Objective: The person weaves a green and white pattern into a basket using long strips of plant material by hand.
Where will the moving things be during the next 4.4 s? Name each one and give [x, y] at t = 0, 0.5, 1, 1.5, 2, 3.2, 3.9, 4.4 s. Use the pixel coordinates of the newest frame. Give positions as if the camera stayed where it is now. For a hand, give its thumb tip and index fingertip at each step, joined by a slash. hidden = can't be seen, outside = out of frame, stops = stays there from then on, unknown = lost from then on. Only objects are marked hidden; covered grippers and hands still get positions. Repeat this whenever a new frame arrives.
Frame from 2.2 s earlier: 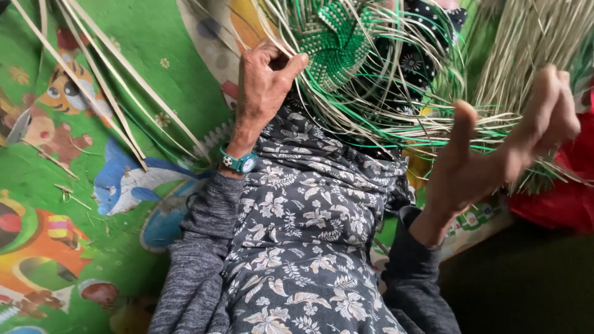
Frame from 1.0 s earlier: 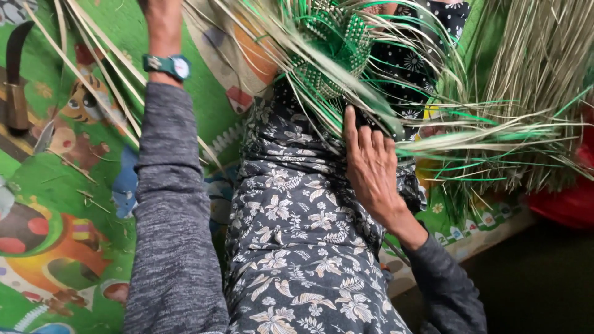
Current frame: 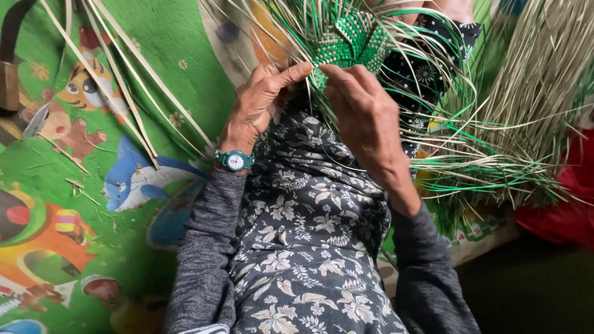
green and white woven basket with loose strip ends: [349, 46] [352, 45] [354, 39] [349, 52] [354, 60] [348, 65] [385, 39] [383, 39]
left hand: [309, 67]/[303, 75] [312, 67]/[311, 62] [309, 58]/[305, 57] [306, 69]/[289, 72] [310, 72]/[304, 83] [312, 71]/[301, 76] [325, 51]/[309, 43] [343, 52]/[331, 62]
right hand: [330, 88]/[326, 65] [321, 72]/[312, 54] [318, 71]/[308, 50] [309, 72]/[312, 63] [309, 83]/[313, 81] [390, 58]/[416, 28] [384, 79]/[383, 62] [362, 80]/[357, 65]

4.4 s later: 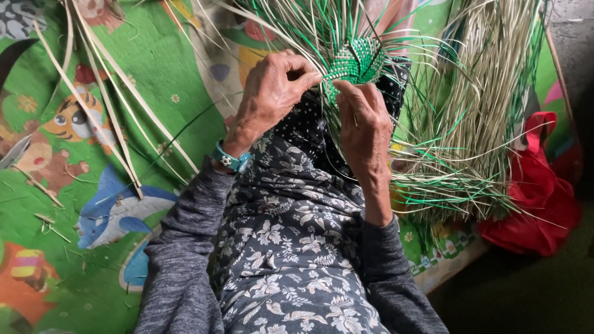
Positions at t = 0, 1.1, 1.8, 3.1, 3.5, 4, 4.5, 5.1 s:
green and white woven basket with loose strip ends: [354, 67] [337, 70] [328, 73] [330, 67] stops
left hand: [323, 75]/[312, 84] [306, 79]/[303, 88] [305, 77]/[294, 90] [303, 80]/[300, 86] [300, 84]/[301, 89] [310, 90]/[294, 91] [303, 81]/[299, 88] [302, 82]/[294, 90]
right hand: [340, 96]/[336, 84] [321, 109]/[322, 104] [332, 112]/[339, 94] [304, 96]/[312, 100] [303, 74]/[306, 75] [291, 70]/[297, 80] [297, 77]/[296, 70] [301, 83]/[296, 74]

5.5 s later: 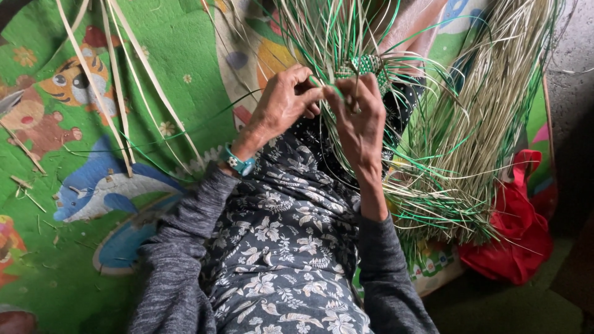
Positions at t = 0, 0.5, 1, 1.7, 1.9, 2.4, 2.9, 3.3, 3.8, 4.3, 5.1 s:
right hand: [330, 86]/[334, 95] [348, 113]/[355, 120] [331, 104]/[346, 132] [325, 102]/[332, 116] [326, 111]/[331, 118] [325, 81]/[331, 90] [328, 85]/[320, 81] [319, 81]/[321, 69] [322, 84]/[334, 92] [359, 100]/[356, 103] [338, 114]/[343, 123]

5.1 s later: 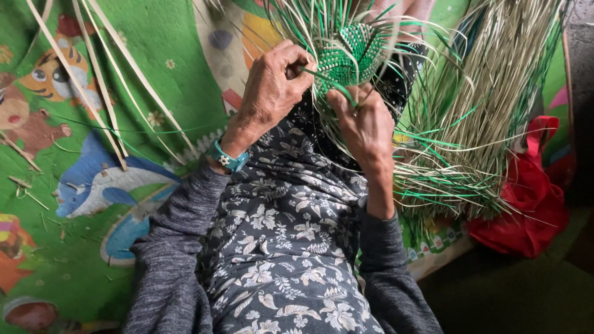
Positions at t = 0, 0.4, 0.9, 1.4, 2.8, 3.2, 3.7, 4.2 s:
green and white woven basket with loose strip ends: [348, 56] [345, 54] [349, 52] [339, 70] [346, 61] [352, 71] [338, 70] [350, 62]
left hand: [308, 71]/[310, 74] [316, 67]/[309, 79] [319, 68]/[317, 76] [313, 63]/[307, 72] [315, 83]/[309, 70] [317, 80]/[305, 88] [308, 68]/[292, 79] [323, 74]/[305, 79]
right hand: [332, 93]/[339, 102] [323, 83]/[324, 86] [323, 61]/[325, 69] [333, 43]/[344, 30] [305, 51]/[325, 56] [366, 91]/[359, 97] [403, 120]/[467, 109] [321, 114]/[331, 81]

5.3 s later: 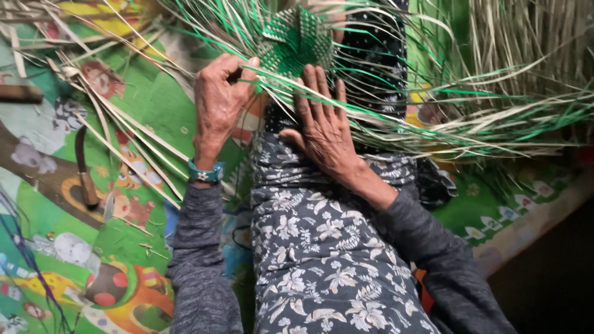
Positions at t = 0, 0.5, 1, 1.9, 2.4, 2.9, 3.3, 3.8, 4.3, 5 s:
green and white woven basket with loose strip ends: [296, 48] [299, 53] [300, 56] [306, 67] [312, 103] [305, 91] [308, 89] [305, 96] [303, 75] [300, 75]
left hand: [255, 61]/[241, 83] [133, 32]/[140, 39] [255, 94]/[257, 92] [277, 85]/[279, 76] [290, 117]/[288, 107] [285, 118]/[272, 116] [276, 113]/[254, 100] [275, 107]/[235, 86] [243, 115]/[240, 110] [269, 99]/[272, 102]
right hand: [274, 133]/[296, 81] [279, 133]/[299, 83] [287, 132]/[299, 84] [309, 135]/[309, 107] [324, 167]/[325, 139] [286, 117]/[269, 104] [272, 114]/[276, 105] [199, 260]/[190, 263] [319, 139]/[310, 130] [296, 114]/[282, 109]

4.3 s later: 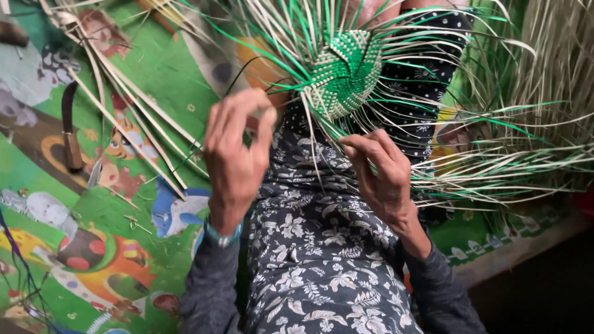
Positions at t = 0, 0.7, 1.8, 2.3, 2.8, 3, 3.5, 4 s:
left hand: [273, 109]/[270, 103] [299, 93]/[301, 96] [303, 99]/[305, 102] [305, 94]/[305, 100] [308, 97]/[312, 109] [307, 102]/[310, 109] [308, 102]/[310, 110] [305, 102]/[306, 100]
right hand: [348, 146]/[340, 136] [331, 117]/[318, 110] [318, 130]/[315, 127] [334, 130]/[332, 134] [314, 113]/[325, 117] [311, 115]/[321, 116] stops

